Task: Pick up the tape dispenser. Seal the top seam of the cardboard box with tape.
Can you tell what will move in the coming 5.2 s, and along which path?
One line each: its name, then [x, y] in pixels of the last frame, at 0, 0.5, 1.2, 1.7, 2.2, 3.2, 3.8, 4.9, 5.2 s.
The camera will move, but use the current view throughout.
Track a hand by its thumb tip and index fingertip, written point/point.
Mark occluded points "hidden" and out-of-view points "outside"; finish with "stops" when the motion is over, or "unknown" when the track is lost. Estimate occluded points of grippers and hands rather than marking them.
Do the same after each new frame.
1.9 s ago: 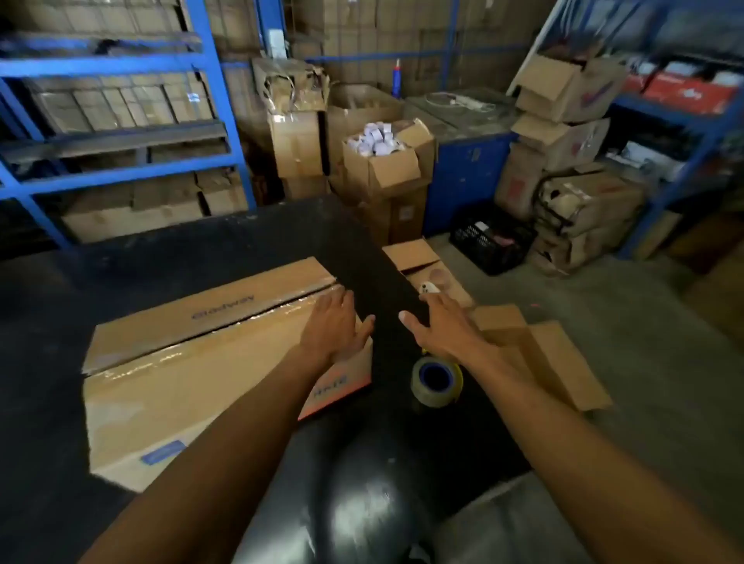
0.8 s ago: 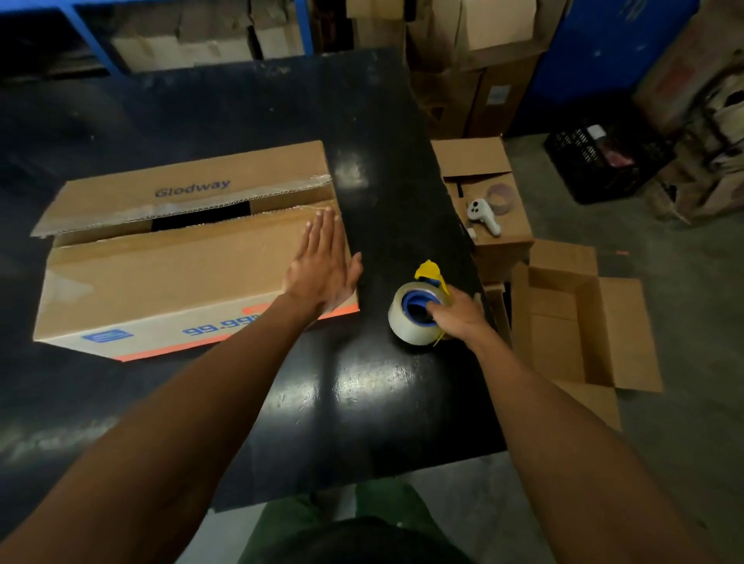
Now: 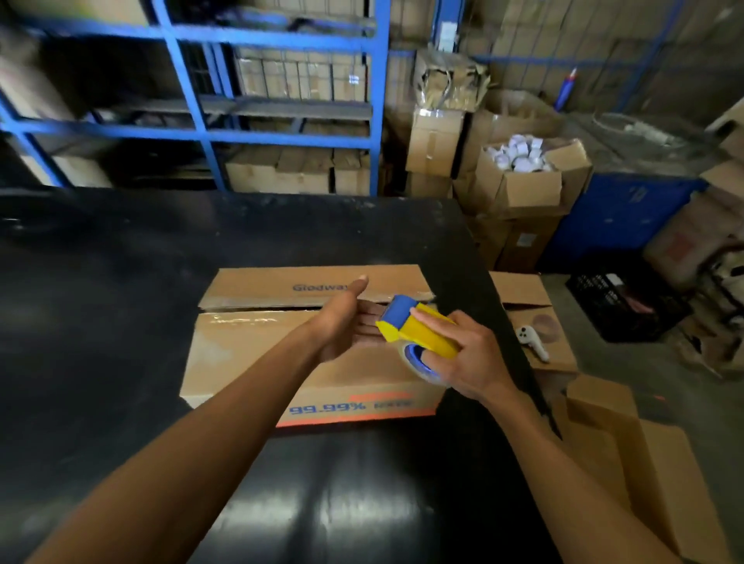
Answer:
yellow and blue tape dispenser: [421, 335] [286, 302] [256, 291] [263, 297] [263, 298] [264, 303] [291, 296] [309, 299] [360, 291]
left hand: [367, 279]/[392, 315] [279, 281]/[288, 282] [181, 295]/[186, 300] [197, 308]/[206, 306] [198, 311]/[200, 310] [233, 328]/[225, 302] [233, 330]/[224, 302] [284, 332]/[272, 301] [286, 331]/[272, 300]
right hand: [424, 351]/[416, 306] [310, 319]/[301, 273] [278, 306]/[260, 275] [274, 308]/[259, 285] [273, 310]/[261, 286] [270, 309]/[255, 293] [303, 304]/[287, 289] [297, 306]/[291, 292] [353, 301]/[341, 286]

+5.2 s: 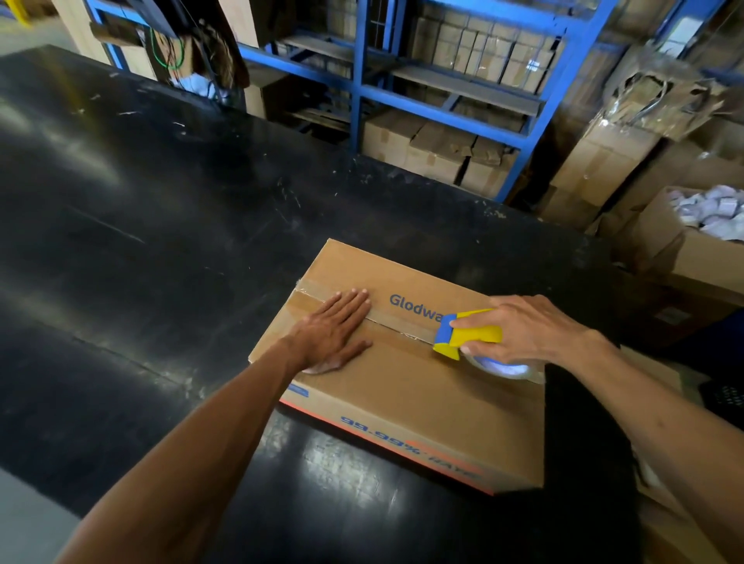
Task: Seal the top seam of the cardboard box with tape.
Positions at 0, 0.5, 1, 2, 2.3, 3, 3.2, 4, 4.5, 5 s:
yellow and blue tape dispenser: [477, 340] [481, 348] [484, 348] [551, 381] [550, 381] [622, 426] [616, 426] [627, 429] [599, 428] [614, 448]
left hand: [371, 338]/[369, 296] [450, 374]/[429, 320] [451, 378]/[435, 322] [512, 421]/[473, 346] [514, 420]/[481, 347] [513, 425]/[486, 351] [516, 426]/[491, 351] [561, 455]/[549, 386] [559, 452]/[552, 383] [562, 410]/[535, 356]
right hand: [460, 343]/[450, 315] [463, 350]/[456, 325] [467, 347]/[459, 322] [533, 383]/[517, 349] [533, 381]/[515, 351] [610, 436]/[592, 392] [602, 434]/[585, 392] [616, 441]/[596, 398] [583, 441]/[568, 398] [597, 457]/[587, 418]

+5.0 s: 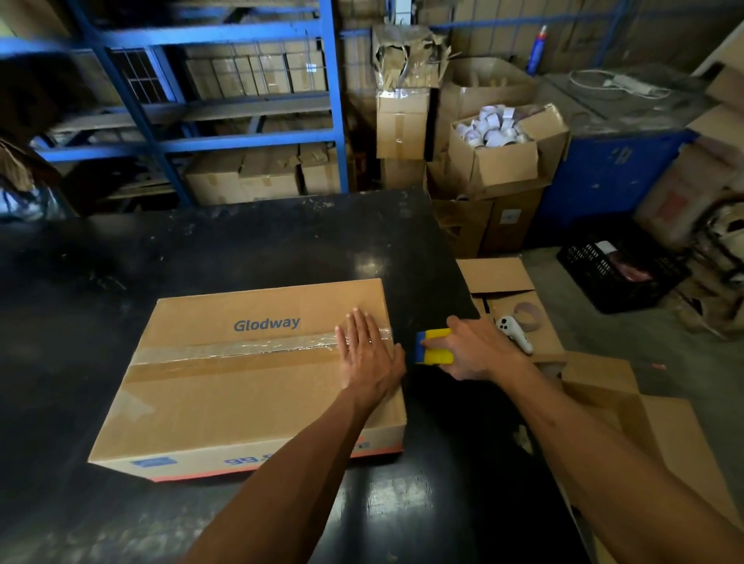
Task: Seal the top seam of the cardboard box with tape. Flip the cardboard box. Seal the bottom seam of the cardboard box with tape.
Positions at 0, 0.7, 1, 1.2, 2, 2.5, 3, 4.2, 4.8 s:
yellow and blue tape dispenser: [445, 348] [387, 359] [353, 407] [342, 442] [321, 511] outside outside [244, 521] [240, 518]
Glodway cardboard box: [256, 378] [254, 391] [261, 407] [261, 419] [272, 388] stops
left hand: [399, 342]/[365, 311] [334, 454]/[327, 386] [302, 488]/[301, 428] [282, 517]/[291, 442] [239, 478]/[259, 460] [148, 537]/[197, 544] [170, 543]/[183, 523] [148, 509]/[140, 486] [139, 527]/[140, 469]
right hand: [436, 362]/[421, 336] [369, 362]/[373, 318] [338, 411]/[347, 360] [322, 439]/[335, 386] [307, 523]/[309, 454] outside outside/[175, 556] [242, 548]/[219, 498] [237, 547]/[220, 496]

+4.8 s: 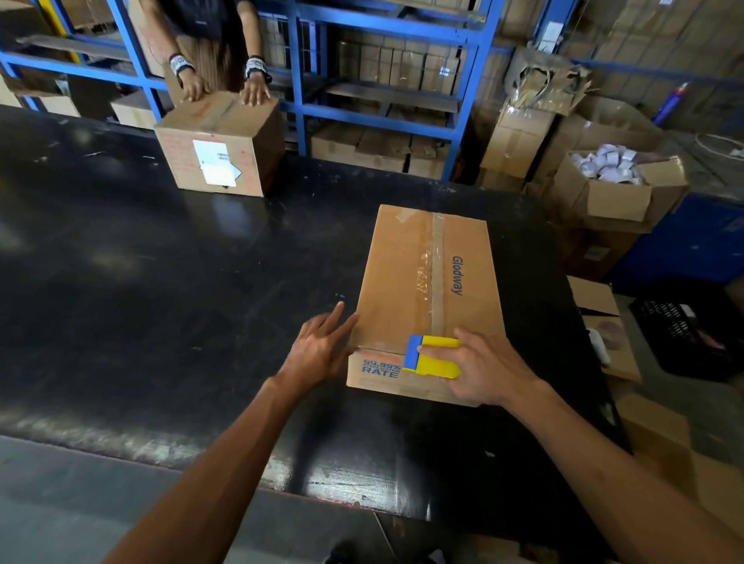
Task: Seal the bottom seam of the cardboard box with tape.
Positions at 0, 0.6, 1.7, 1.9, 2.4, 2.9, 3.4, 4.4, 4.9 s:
yellow and blue tape dispenser: [437, 358] [432, 359] [479, 362] [479, 363] [533, 377] [532, 377] [568, 382] [562, 367] [560, 329]
left hand: [358, 347]/[350, 316] [392, 361]/[403, 327] [437, 363]/[439, 332] [438, 365]/[441, 332] [440, 364]/[445, 330] [480, 371]/[485, 340] [481, 370]/[486, 339] [512, 371]/[514, 344] [507, 340]/[468, 308]
right hand: [435, 373]/[420, 342] [432, 377]/[416, 346] [477, 380]/[458, 346] [479, 380]/[459, 345] [535, 398]/[511, 359] [542, 410]/[517, 369] [574, 411]/[553, 369] [573, 404]/[555, 369] [554, 341]/[553, 314]

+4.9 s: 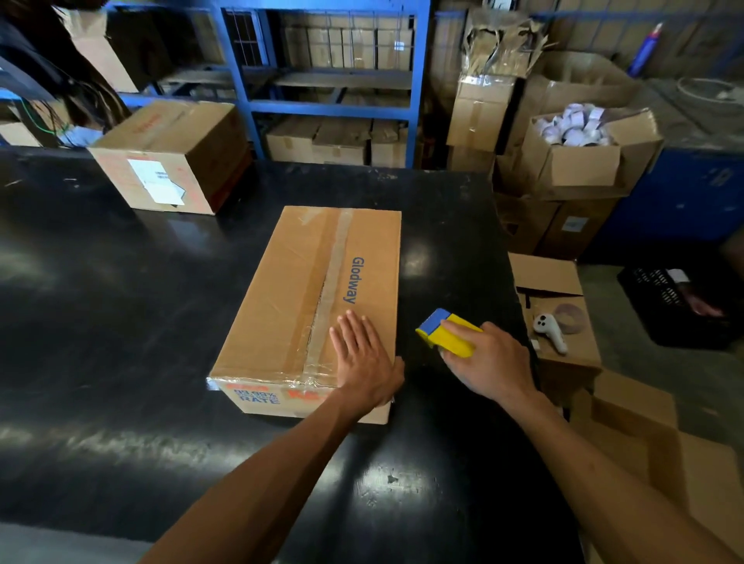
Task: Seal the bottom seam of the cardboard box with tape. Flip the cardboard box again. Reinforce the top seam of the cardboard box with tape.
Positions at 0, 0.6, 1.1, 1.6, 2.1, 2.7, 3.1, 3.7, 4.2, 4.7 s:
yellow and blue tape dispenser: [451, 335] [414, 292] [376, 287] [405, 302] [416, 301] [365, 305] [341, 332] [280, 362] [281, 347] [297, 320]
Glodway cardboard box: [319, 312] [305, 316] [275, 327] [281, 308] [289, 292] [288, 286] stops
left hand: [398, 351]/[359, 317] [334, 369]/[309, 305] [241, 361]/[260, 297] [245, 340]/[309, 302] [356, 363]/[373, 311] [307, 364]/[333, 323] [319, 336]/[338, 314] [259, 333]/[270, 334] [246, 329]/[262, 329] [273, 300]/[278, 286]
right hand: [442, 350]/[446, 317] [405, 279]/[424, 260] [365, 267]/[390, 252] [397, 280]/[423, 268] [408, 278]/[439, 270] [358, 285]/[385, 273] [333, 327]/[353, 294] [276, 383]/[281, 337] [276, 362]/[286, 317] [296, 300]/[308, 279]

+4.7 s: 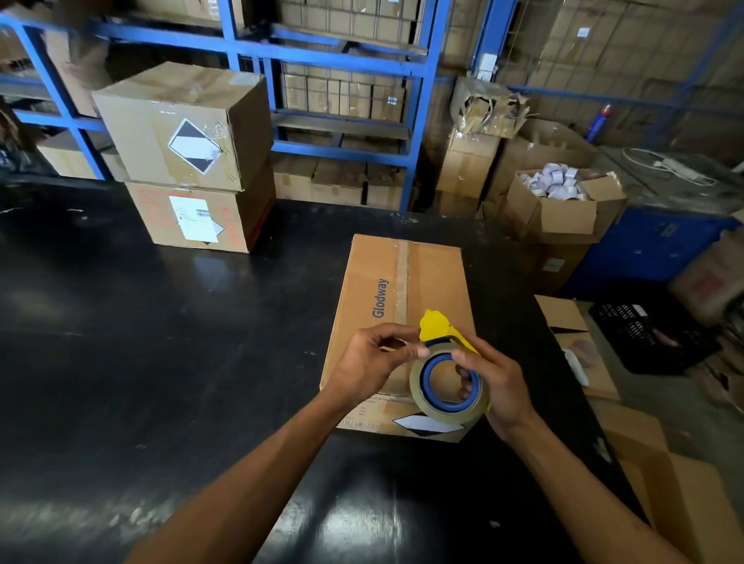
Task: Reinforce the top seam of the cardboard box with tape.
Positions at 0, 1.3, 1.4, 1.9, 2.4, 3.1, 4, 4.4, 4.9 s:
yellow and blue tape dispenser: [449, 370] [460, 365] [462, 368] [458, 378] [460, 374] [452, 370] [469, 369] [458, 397] [445, 397]
left hand: [424, 350]/[421, 336] [433, 341]/[434, 331] [430, 342]/[433, 333] [412, 334]/[413, 329] [387, 311]/[401, 310] [403, 342]/[411, 348] [348, 313]/[349, 326] [322, 372]/[325, 378] [324, 377]/[324, 380]
right hand: [452, 351]/[450, 329] [467, 346]/[449, 344] [469, 349]/[449, 346] [460, 361]/[455, 334] [465, 359]/[458, 328] [450, 383]/[450, 341] [464, 382]/[463, 340] [457, 425]/[442, 383] [447, 428]/[433, 397]

